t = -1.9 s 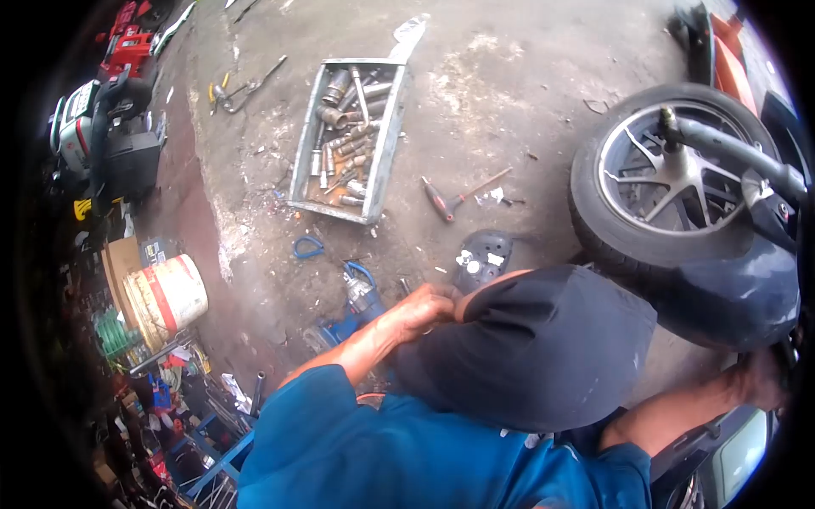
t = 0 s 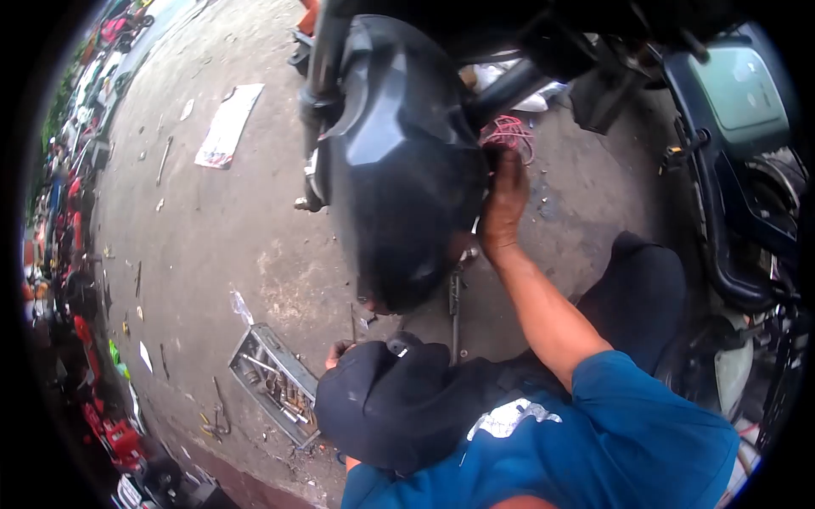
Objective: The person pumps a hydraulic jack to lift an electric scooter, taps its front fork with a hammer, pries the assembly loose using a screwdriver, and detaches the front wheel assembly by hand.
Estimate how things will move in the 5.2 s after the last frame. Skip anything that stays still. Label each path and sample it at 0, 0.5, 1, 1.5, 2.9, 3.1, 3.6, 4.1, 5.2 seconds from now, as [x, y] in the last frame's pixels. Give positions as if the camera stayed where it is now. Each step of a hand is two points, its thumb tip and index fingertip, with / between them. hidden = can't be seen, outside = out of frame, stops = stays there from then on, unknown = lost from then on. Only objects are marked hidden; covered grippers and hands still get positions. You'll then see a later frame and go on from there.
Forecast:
left hand: [362, 359]/[362, 357] [320, 318]/[318, 315] [277, 256]/[277, 252] [218, 475]/[219, 463] unknown
right hand: [507, 159]/[492, 155] [492, 204]/[490, 208] [562, 143]/[532, 100] [534, 69]/[552, 100] unknown

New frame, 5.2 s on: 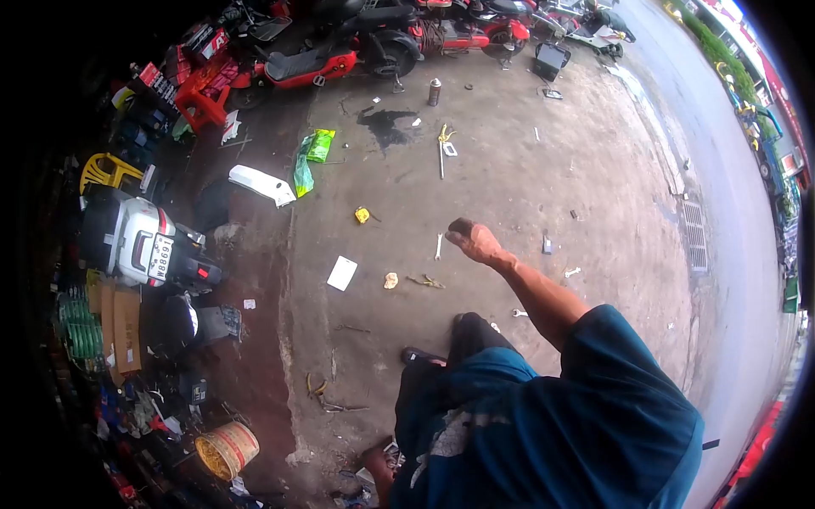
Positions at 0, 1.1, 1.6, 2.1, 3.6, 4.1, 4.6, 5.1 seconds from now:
long screwdriver with dark handle: hidden hidden hidden [458, 61] [490, 69] [518, 75] [576, 80] [588, 217]
left hand: [364, 434]/[363, 434] [457, 123]/[448, 125] [479, 48]/[477, 50] [474, 68]/[471, 68] [499, 78]/[496, 78] [528, 81]/[516, 83] [593, 108]/[596, 107] [604, 187]/[610, 193]
right hand: [454, 236]/[456, 231] [558, 107]/[558, 114] [524, 69]/[527, 73] [467, 65]/[467, 62] [492, 80]/[494, 81] [526, 58]/[525, 57] [544, 49]/[540, 57] [551, 197]/[542, 215]

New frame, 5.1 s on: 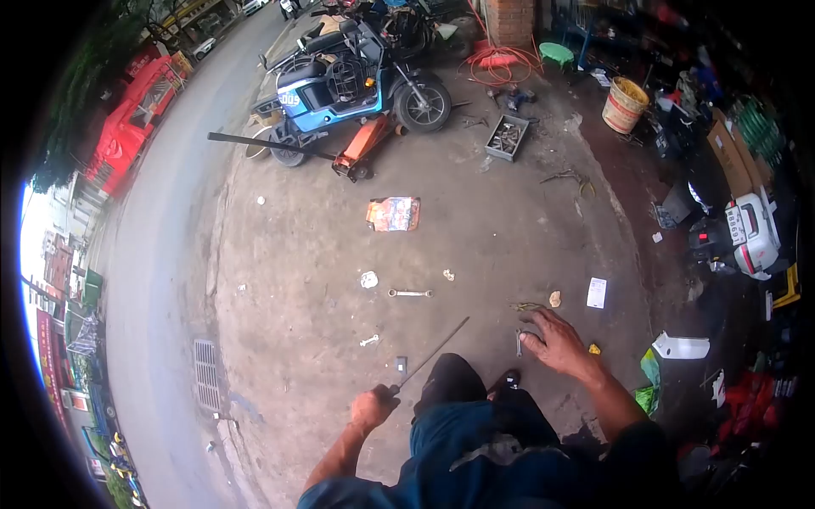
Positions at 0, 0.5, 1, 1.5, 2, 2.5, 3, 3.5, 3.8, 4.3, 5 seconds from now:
long screwdriver with dark handle: [425, 360] [392, 183] [407, 88] [402, 58] [396, 59] [396, 64] [395, 61] [395, 60] [391, 59] [390, 54] [405, 57]
left hand: [399, 399]/[388, 396] [391, 216]/[387, 222] [414, 102]/[412, 109] [406, 65]/[403, 71] [401, 62]/[399, 68] [398, 66]/[399, 71] [397, 62]/[397, 67] [397, 61]/[397, 66] [394, 59]/[394, 66] [386, 55]/[383, 61] [410, 53]/[407, 60]
right hand: [524, 339]/[527, 321] [554, 254]/[555, 256] [538, 120]/[542, 123] [451, 53]/[456, 57] [410, 65]/[411, 66] [407, 68]/[407, 68] [408, 69]/[406, 69] [405, 67]/[404, 66] [405, 67]/[405, 67] [403, 66]/[403, 67] [406, 72]/[405, 73]

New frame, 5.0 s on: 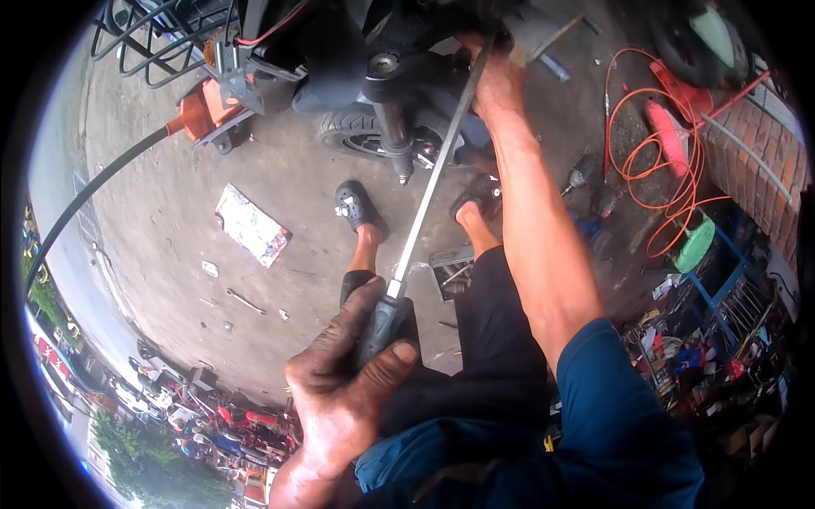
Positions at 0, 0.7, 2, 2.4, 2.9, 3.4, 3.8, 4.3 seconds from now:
long screwdriver with dark handle: [423, 214] [415, 221] [403, 216] [350, 191] [363, 191] [449, 232] [439, 238] [334, 193]
scooter front wheel with black fender: [395, 125] [395, 125] [395, 125] [395, 125] [395, 125] [409, 123] [434, 129] [419, 123]
scooter front fork with grey tubes: [392, 117] [404, 111] [413, 110] [402, 107] [396, 102] [397, 99] [375, 95] [393, 97]
left hand: [414, 347]/[383, 291] [406, 348]/[380, 289] [392, 343]/[372, 276] [320, 314]/[304, 241] [332, 310]/[310, 240] [454, 342]/[429, 287] [444, 347]/[418, 291] [306, 289]/[294, 230]
right hand: [459, 43]/[464, 32] [459, 32]/[473, 18] [465, 35]/[477, 14] [477, 48]/[472, 34] [456, 47]/[450, 36] [442, 48]/[441, 39] [454, 53]/[456, 49] [455, 49]/[452, 41]

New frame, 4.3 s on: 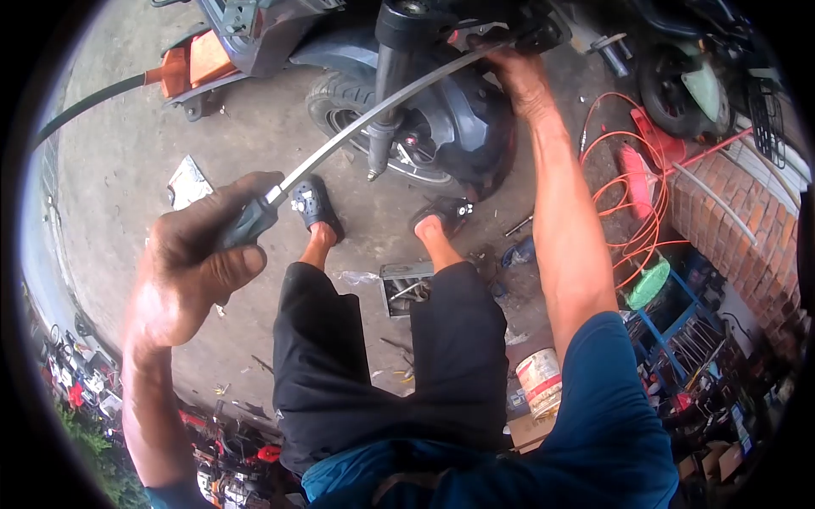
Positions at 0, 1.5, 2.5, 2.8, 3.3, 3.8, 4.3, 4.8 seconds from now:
long screwdriver with dark handle: [334, 144] [382, 168] [457, 198] [386, 171] [387, 257] [485, 280] [563, 205] [519, 128]
scooter front fork with grey tubes: [391, 84] [392, 79] [402, 91] [396, 90] [396, 93] [391, 98] [396, 102] [400, 100]
left hand: [274, 260]/[266, 187] [326, 296]/[315, 235] [425, 335]/[406, 276] [331, 307]/[325, 234] [348, 401]/[324, 346] [517, 389]/[493, 373] [640, 249]/[616, 254] [591, 212]/[567, 194]
right hand: [478, 44]/[474, 37] [473, 38]/[475, 34] [474, 42]/[483, 25] [478, 40]/[485, 25] [479, 41]/[469, 41] [481, 60]/[479, 58] [508, 69]/[485, 56] [586, 208]/[563, 197]

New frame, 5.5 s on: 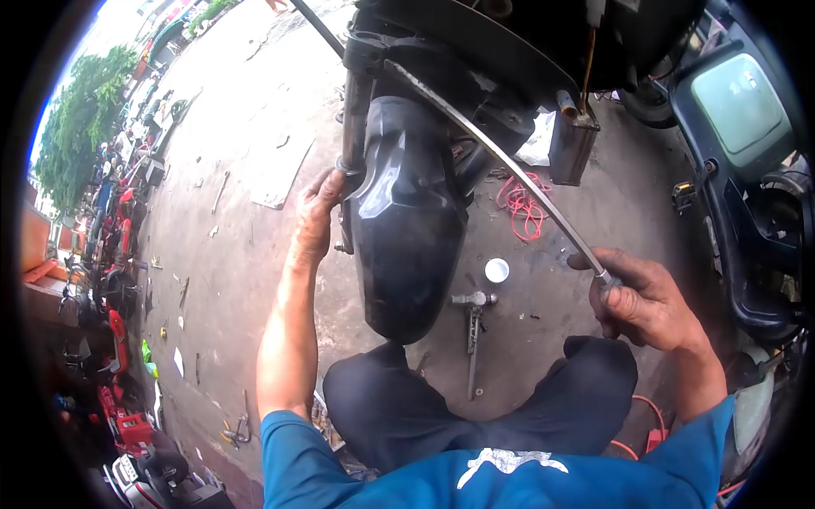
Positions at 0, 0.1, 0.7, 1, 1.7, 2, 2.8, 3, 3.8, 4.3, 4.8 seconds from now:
long screwdriver with dark handle: [528, 188] [536, 188] [527, 152] [517, 161] [454, 228] [412, 243] [438, 232] [489, 216] [426, 229] [471, 203] [519, 173]
scooter front fork with grey tubes: [354, 134] [351, 132] [352, 123] [351, 121] [346, 120] [348, 119] [350, 120] [354, 118] stops
left hand: [332, 169]/[350, 167] [339, 168]/[353, 168] [341, 156]/[362, 161] [342, 155]/[361, 164] [337, 156]/[356, 161] [337, 157]/[357, 159] [340, 157]/[358, 166] [340, 158]/[360, 161] stops
right hand: [610, 297]/[581, 266] [607, 283]/[575, 255] [606, 251]/[575, 228] [585, 272]/[560, 241] [464, 355]/[464, 307] [407, 367]/[413, 312] [455, 365]/[448, 311] [537, 338]/[512, 287] [428, 346]/[427, 297] [503, 324]/[491, 281] [596, 301]/[566, 253]

